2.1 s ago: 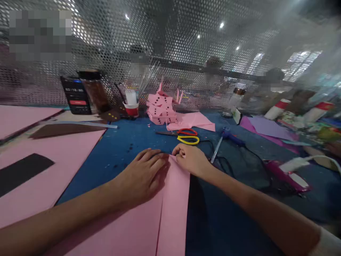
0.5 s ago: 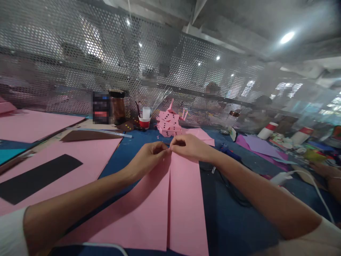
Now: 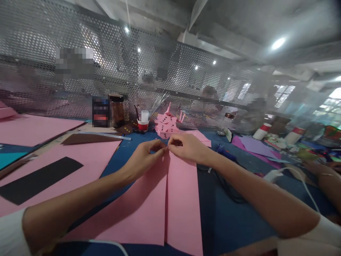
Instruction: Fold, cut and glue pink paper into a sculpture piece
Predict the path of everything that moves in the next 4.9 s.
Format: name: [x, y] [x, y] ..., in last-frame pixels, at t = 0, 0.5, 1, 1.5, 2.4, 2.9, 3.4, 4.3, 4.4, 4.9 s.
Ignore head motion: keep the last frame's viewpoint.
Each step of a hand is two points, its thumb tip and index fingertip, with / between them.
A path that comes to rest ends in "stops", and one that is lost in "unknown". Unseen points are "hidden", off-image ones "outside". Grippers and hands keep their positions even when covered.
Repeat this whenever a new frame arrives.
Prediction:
large pink paper sheet with diagonal fold: [139, 206] [138, 207] [136, 203] [141, 208] [142, 211] [143, 212] stops
rectangular pink paper strip: [183, 196] [183, 196] [177, 189] [178, 192] stops
left hand: [168, 148]/[166, 154] [165, 148]/[165, 153] [162, 143]/[162, 149] [161, 171]/[167, 167] [159, 171]/[165, 164] [157, 184]/[165, 172] stops
right hand: [171, 147]/[170, 150] [169, 147]/[169, 150] [167, 143]/[167, 145] [178, 160]/[176, 157] [178, 162]/[176, 159] [180, 167]/[176, 165] [181, 170]/[176, 170] [180, 167]/[176, 166] stops

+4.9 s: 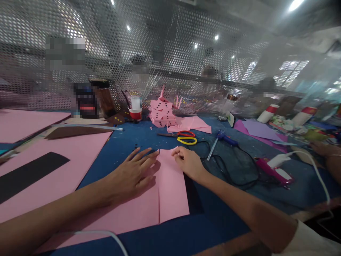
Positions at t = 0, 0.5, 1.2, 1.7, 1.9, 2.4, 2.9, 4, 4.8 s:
large pink paper sheet with diagonal fold: [136, 206] [138, 206] [139, 207] [147, 201] [148, 201] [148, 202] [150, 202] [152, 166] [152, 169]
rectangular pink paper strip: [173, 183] [173, 182] [173, 182] [174, 179] [174, 179] [174, 180] [175, 182] [176, 176] [177, 176]
left hand: [152, 176]/[160, 163] [151, 176]/[160, 165] [152, 179]/[160, 167] [146, 191]/[159, 172] [147, 191]/[160, 172] [147, 190]/[160, 171] [146, 193]/[162, 181] [147, 198]/[163, 185] [148, 207]/[166, 201]
right hand: [177, 156]/[172, 156] [176, 156]/[173, 155] [175, 158]/[173, 157] [176, 160]/[174, 160] [178, 163]/[173, 161] [175, 167]/[172, 163] [181, 172]/[174, 171] [181, 177]/[175, 174] [182, 187]/[177, 187]

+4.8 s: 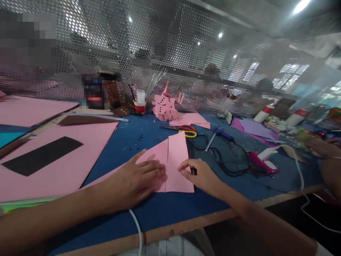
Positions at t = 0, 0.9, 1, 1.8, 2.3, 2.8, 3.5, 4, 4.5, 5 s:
rectangular pink paper strip: [178, 162] [180, 158] [180, 156] [180, 156] [181, 154] [222, 105] [194, 106] [184, 108] stops
narrow pink paper scrap: [180, 123] [180, 123] [180, 123] [180, 123] [180, 123] [180, 123] [180, 123] [180, 123] [179, 118] [178, 111]
right hand: [182, 172]/[178, 172] [184, 166]/[180, 164] [184, 169]/[179, 167] [187, 173]/[181, 172] [190, 172]/[183, 172] [200, 138]/[196, 133] [193, 113]/[195, 112] [191, 116]/[191, 115] unknown

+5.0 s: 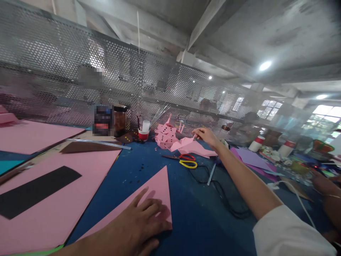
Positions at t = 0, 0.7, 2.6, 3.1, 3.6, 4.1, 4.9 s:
narrow pink paper scrap: [182, 144] [172, 112] hidden hidden [181, 149] [174, 152] hidden
left hand: [151, 238]/[176, 229] [160, 242]/[172, 228] [154, 243]/[174, 228] [151, 241]/[173, 230] [150, 238]/[175, 229] [149, 237]/[175, 230] [151, 241]/[171, 231]
right hand: [193, 130]/[193, 133] [190, 109]/[188, 112] unknown

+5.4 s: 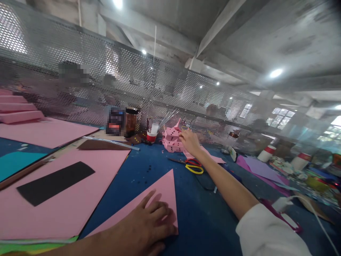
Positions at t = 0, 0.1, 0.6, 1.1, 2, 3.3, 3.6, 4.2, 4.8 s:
large pink paper sheet with diagonal fold: [159, 192] [159, 192] [159, 192] [159, 192] [164, 198] [167, 199] [167, 200] [162, 211] [163, 212]
pink paper bundle with punched holes: [173, 139] [172, 139] [172, 140] [174, 143] [179, 144] stops
left hand: [165, 249]/[179, 236] [166, 250]/[180, 235] [165, 248]/[182, 234] [157, 242]/[181, 235] [160, 239]/[182, 240] [165, 249]/[188, 244] [164, 247]/[187, 239] [146, 217]/[162, 205] [143, 213]/[159, 202]
right hand: [181, 137]/[179, 137] [179, 137]/[178, 138] [178, 140]/[175, 139] [183, 146]/[180, 146] [186, 189]/[181, 189] [186, 193]/[182, 191] [186, 194]/[181, 193] [181, 195]/[178, 184] [177, 242]/[171, 203]

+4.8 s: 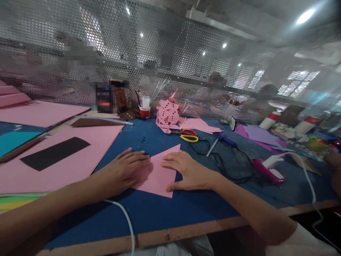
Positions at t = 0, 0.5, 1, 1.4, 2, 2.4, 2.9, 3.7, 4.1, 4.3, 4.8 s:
large pink paper sheet with diagonal fold: [157, 173] [158, 171] [163, 165] [160, 163] [160, 152] [159, 150] [158, 152] [157, 150] [155, 150] [155, 152] [151, 155]
left hand: [138, 174]/[152, 166] [143, 181]/[153, 161] [136, 155]/[137, 156] [136, 148]/[136, 152] [130, 143]/[131, 145] [128, 141]/[130, 143] [126, 142]/[126, 145] [128, 139]/[133, 140] [126, 137]/[130, 137] [126, 138]/[129, 138] [124, 137]/[126, 137]
right hand: [168, 192]/[162, 165] [165, 172]/[164, 163] [177, 150]/[178, 151] [183, 147]/[181, 153] [182, 147]/[182, 151] [181, 149]/[182, 153] [181, 147]/[180, 148] [183, 144]/[186, 151] [182, 144]/[186, 153] [183, 142]/[184, 150] [186, 135]/[186, 133]

